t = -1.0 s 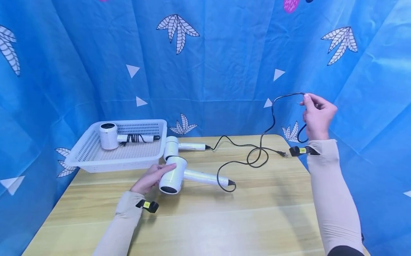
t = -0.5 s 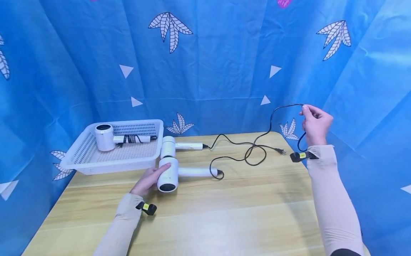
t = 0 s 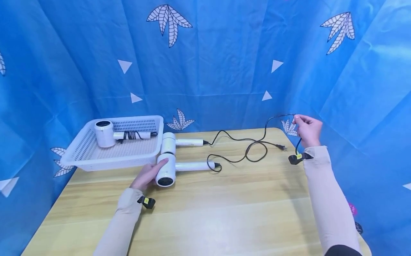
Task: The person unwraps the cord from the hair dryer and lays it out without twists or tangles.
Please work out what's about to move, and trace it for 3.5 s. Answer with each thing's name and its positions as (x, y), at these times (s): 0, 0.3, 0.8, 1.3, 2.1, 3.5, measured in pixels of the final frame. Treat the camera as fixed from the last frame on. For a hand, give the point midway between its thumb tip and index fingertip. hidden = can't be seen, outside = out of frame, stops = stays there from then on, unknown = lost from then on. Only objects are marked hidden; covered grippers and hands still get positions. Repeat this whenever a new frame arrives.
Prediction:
left hand: (163, 166) (161, 165) (160, 164) (159, 164) (159, 163) (149, 169)
right hand: (292, 115) (291, 133) (290, 148) (286, 149) (284, 151) (213, 159)

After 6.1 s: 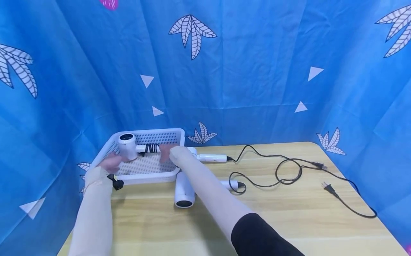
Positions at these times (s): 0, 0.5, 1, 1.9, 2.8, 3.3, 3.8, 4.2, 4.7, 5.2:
white hair dryer with copper ring: (135, 148) (136, 147) (137, 147) (137, 147) (137, 150) (136, 154) (131, 150) (133, 144) (152, 139) (176, 146)
left hand: (120, 158) (124, 146) (126, 148) (113, 147) (123, 145) (124, 147) (117, 144) (119, 136) (136, 128) (161, 136)
right hand: (160, 158) (155, 159) (155, 157) (163, 153) (162, 155) (160, 150) (156, 146) (160, 140) (181, 139) (208, 146)

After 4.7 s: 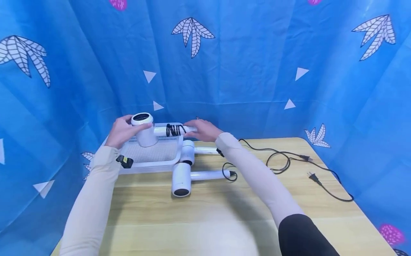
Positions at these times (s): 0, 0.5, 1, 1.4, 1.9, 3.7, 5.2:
white hair dryer with copper ring: (153, 131) (176, 137) (191, 148) (197, 158) (201, 164) (200, 171) (198, 171)
left hand: (139, 120) (163, 127) (179, 147) (185, 157) (187, 162) (188, 167) (185, 167)
right hand: (180, 131) (205, 137) (221, 149) (227, 160) (235, 159) (220, 168) (229, 161)

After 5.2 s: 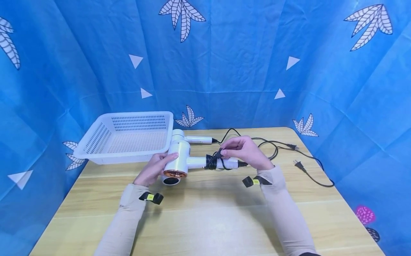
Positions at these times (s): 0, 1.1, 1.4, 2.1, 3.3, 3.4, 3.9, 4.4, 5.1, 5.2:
white hair dryer with copper ring: (187, 161) (180, 154) (177, 153) (176, 153) (185, 163) stops
left hand: (174, 157) (167, 153) (164, 151) (162, 151) (173, 158) stops
right hand: (218, 151) (205, 165) (202, 165) (204, 168) (222, 158) (223, 157) (223, 152) (225, 148) (228, 144) (228, 145)

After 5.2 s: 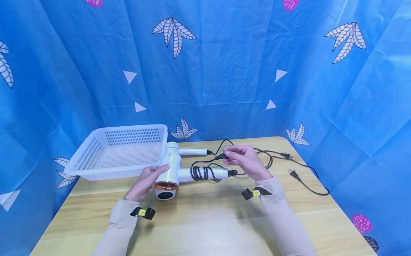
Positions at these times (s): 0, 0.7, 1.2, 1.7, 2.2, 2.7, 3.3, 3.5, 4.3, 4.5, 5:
right hand: (221, 154) (218, 168) (216, 177) (216, 183) (216, 182) (218, 180) (223, 168) (224, 163) (228, 150) stops

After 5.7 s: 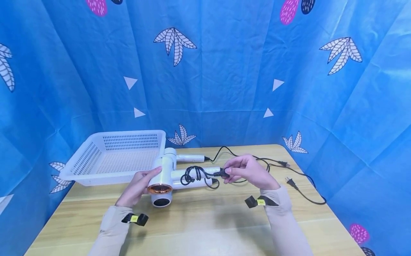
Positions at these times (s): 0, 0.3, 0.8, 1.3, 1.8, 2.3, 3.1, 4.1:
right hand: (222, 171) (220, 177) (219, 182) (219, 184) (219, 180) (223, 171) (227, 158) (229, 152)

